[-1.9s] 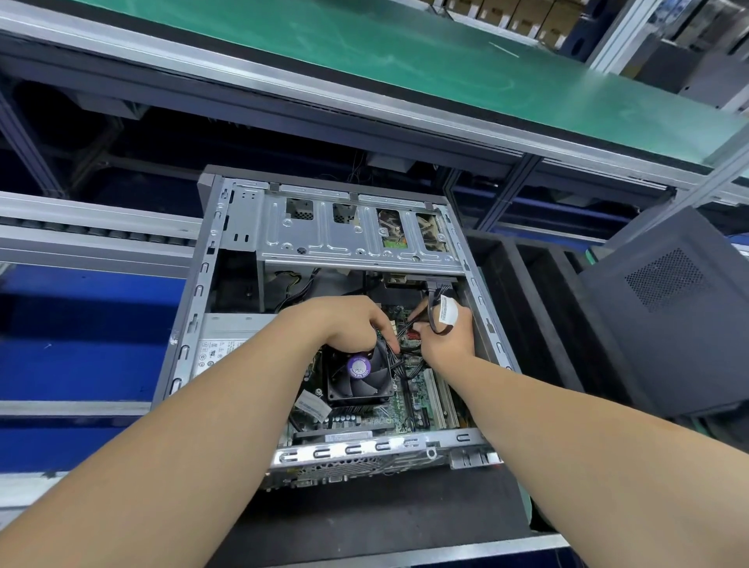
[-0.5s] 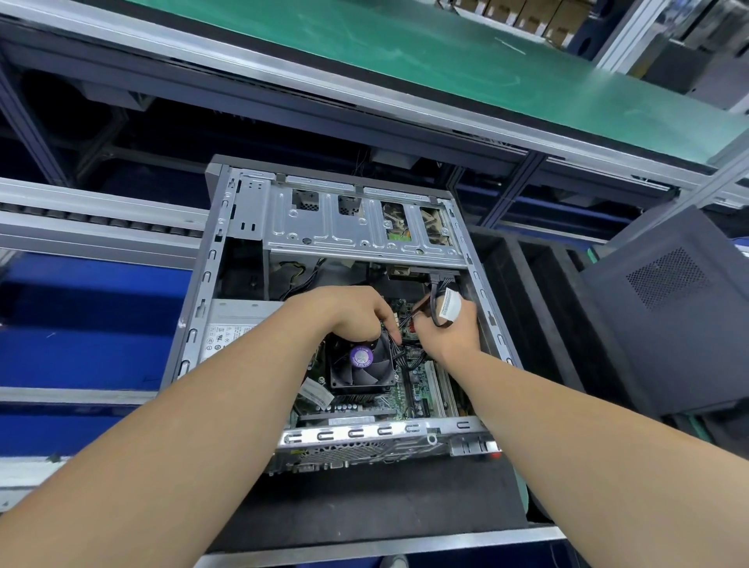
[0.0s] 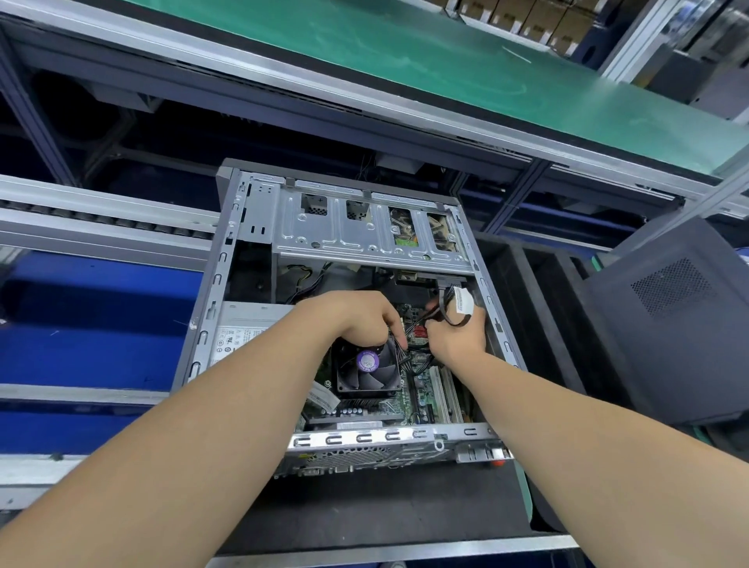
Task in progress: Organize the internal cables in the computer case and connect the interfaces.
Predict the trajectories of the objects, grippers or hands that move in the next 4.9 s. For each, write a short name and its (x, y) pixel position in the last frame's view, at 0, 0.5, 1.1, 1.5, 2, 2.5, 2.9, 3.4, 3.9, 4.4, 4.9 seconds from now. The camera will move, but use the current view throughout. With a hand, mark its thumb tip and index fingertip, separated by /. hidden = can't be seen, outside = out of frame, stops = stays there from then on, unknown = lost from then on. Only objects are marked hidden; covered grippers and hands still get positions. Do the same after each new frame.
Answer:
black looped cable with white label: (458, 305) (456, 307) (460, 307) (458, 308) (458, 305) (458, 305) (459, 308) (458, 307) (452, 302) (443, 305) (442, 311)
left hand: (370, 329)/(407, 348) (370, 331)/(406, 348) (371, 330)/(405, 348) (370, 330)/(406, 348) (371, 330)/(406, 348) (371, 331)/(406, 348) (371, 329)/(405, 348) (371, 329)/(405, 346) (379, 326)/(412, 336) (412, 323)/(425, 321) (441, 328)/(453, 343)
right hand: (435, 322)/(434, 310) (436, 314)/(439, 303) (441, 319)/(427, 312) (441, 312)/(427, 309) (443, 311)/(433, 313) (427, 321)/(430, 316) (434, 313)/(427, 312) (440, 302)/(430, 311) (427, 299)/(422, 312) (433, 330)/(442, 298) (453, 331)/(442, 326)

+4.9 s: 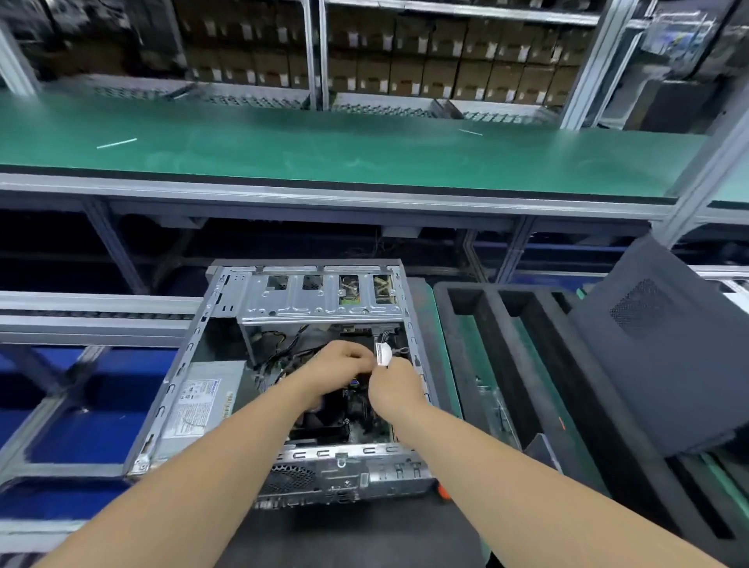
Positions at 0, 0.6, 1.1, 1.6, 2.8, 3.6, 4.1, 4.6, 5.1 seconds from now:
black and yellow power cable bundle: (283, 351) (283, 351) (283, 351) (311, 342) (295, 350) (303, 348) (332, 345) (341, 345) (346, 347)
left hand: (372, 368)/(374, 379) (374, 373)/(388, 374) (359, 352)/(366, 350) (323, 356)/(324, 342) (251, 355)/(266, 353) (254, 360)/(269, 353) (305, 339)/(306, 346) (304, 346)/(300, 354) (314, 344)/(310, 353)
right hand: (384, 371)/(383, 368) (374, 374)/(375, 369) (408, 318)/(399, 332) (386, 308)/(373, 325) (321, 355)/(334, 373) (309, 352)/(311, 354) (327, 368)/(319, 351) (352, 371)/(356, 361) (349, 362)/(346, 369)

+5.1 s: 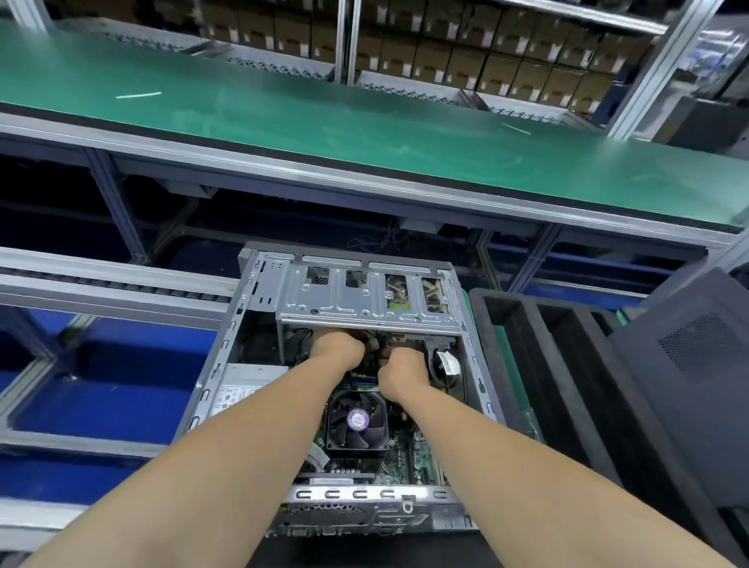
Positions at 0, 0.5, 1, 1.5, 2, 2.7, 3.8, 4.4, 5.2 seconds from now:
black and yellow power cable bundle: (373, 348) (376, 347) (380, 348) (380, 350) (376, 351) (377, 353) (378, 355) (360, 356) (344, 357)
left hand: (351, 347)/(344, 355) (355, 344)/(350, 347) (372, 364)/(362, 364) (354, 356)/(350, 359) (344, 355)/(350, 353) (344, 356)/(340, 353) (366, 354)/(332, 345) (334, 357)/(316, 348) (337, 343)/(315, 340)
right hand: (388, 371)/(385, 379) (391, 360)/(390, 371) (393, 366)/(392, 376) (393, 362)/(384, 367) (397, 364)/(394, 373) (394, 362)/(395, 366) (395, 363)/(395, 366) (377, 363)/(378, 377) (365, 374)/(366, 359)

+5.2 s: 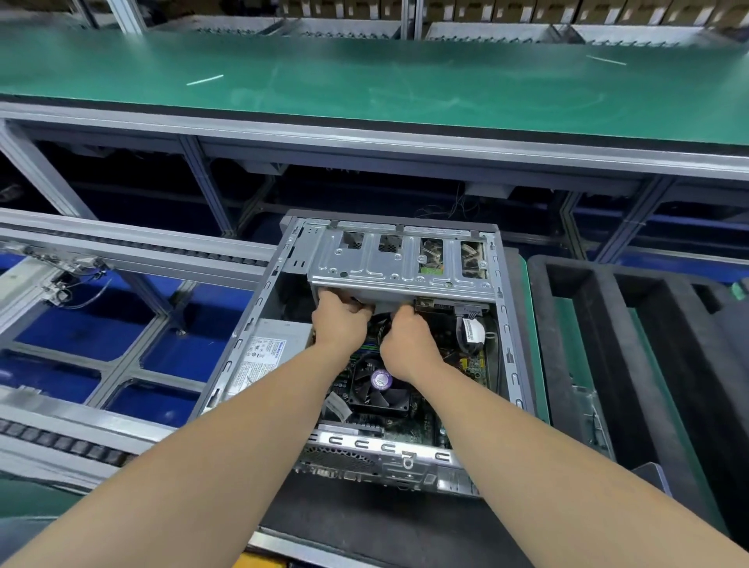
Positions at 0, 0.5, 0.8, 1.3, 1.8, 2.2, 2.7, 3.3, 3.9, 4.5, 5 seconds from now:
black and yellow power cable bundle: (378, 321) (374, 313) (383, 317) (387, 316) (400, 314) (405, 317) (404, 320) (398, 314) stops
left hand: (368, 306)/(347, 303) (366, 312)/(366, 308) (358, 296)/(352, 297) (359, 302)/(354, 309) (378, 311)/(384, 309) (386, 306)/(388, 311) (390, 323)/(384, 313) (386, 322)/(385, 310) (392, 306)/(379, 315) (394, 307)/(372, 318) (382, 307)/(369, 311)
right hand: (396, 338)/(398, 323) (383, 307)/(383, 311) (411, 341)/(403, 335) (416, 334)/(401, 315) (423, 340)/(410, 320) (401, 338)/(406, 346) (426, 338)/(415, 333) (407, 321)/(406, 320) (393, 331)/(400, 330) (396, 334)/(398, 325) (406, 334)/(397, 318)

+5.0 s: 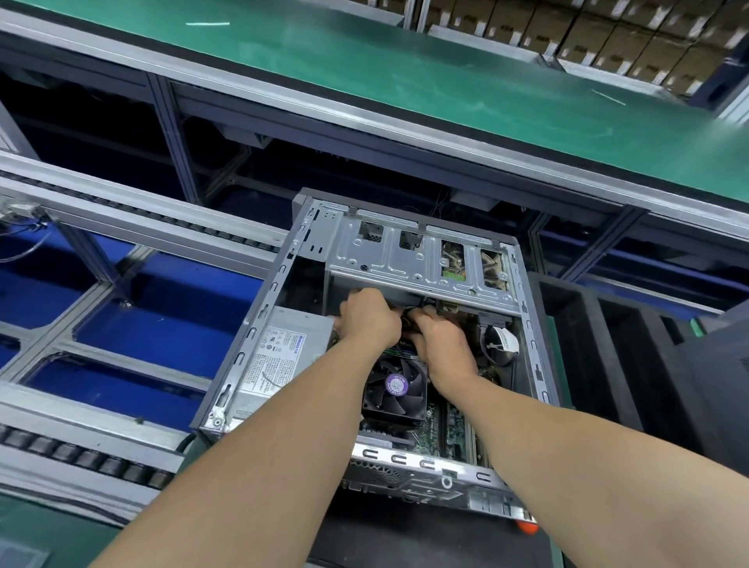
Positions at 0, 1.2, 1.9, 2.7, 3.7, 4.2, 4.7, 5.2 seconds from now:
black and yellow power cable bundle: (407, 321) (408, 322) (407, 323) (392, 329) (360, 325) (358, 329) (352, 340) (406, 319)
left hand: (394, 307)/(377, 309) (382, 320)/(378, 314) (379, 319)/(378, 313) (384, 337)/(386, 321) (352, 331)/(350, 336) (346, 351)/(340, 347) (352, 332)/(355, 339) (339, 325)/(359, 321)
right hand: (413, 338)/(405, 319) (427, 337)/(418, 327) (427, 339)/(421, 339) (423, 371)/(412, 360) (398, 345)/(380, 347) (367, 347)/(373, 359) (372, 346)/(373, 352) (365, 338)/(346, 345)

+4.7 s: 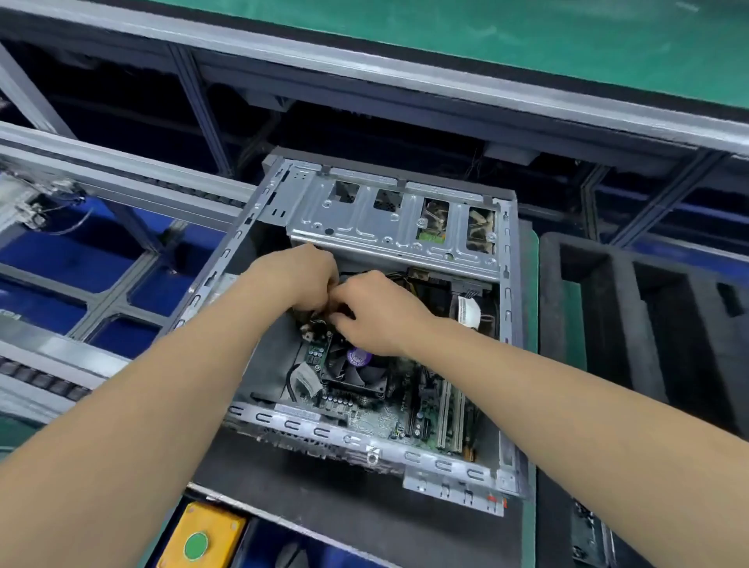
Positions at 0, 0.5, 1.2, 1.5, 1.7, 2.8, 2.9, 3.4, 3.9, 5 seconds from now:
black and yellow power cable bundle: (329, 307) (388, 291) stops
white zip tie: hidden hidden hidden hidden hidden outside outside (89, 267) (404, 283) (404, 290)
left hand: (319, 299)/(323, 306) (274, 291)/(299, 287) outside outside outside outside outside (20, 278)/(4, 267) (360, 269)/(349, 254) (369, 272)/(359, 270)
right hand: (334, 313)/(338, 319) (299, 304)/(283, 312) outside outside outside outside outside (162, 252)/(169, 271) (446, 294)/(422, 307) (443, 349)/(472, 331)

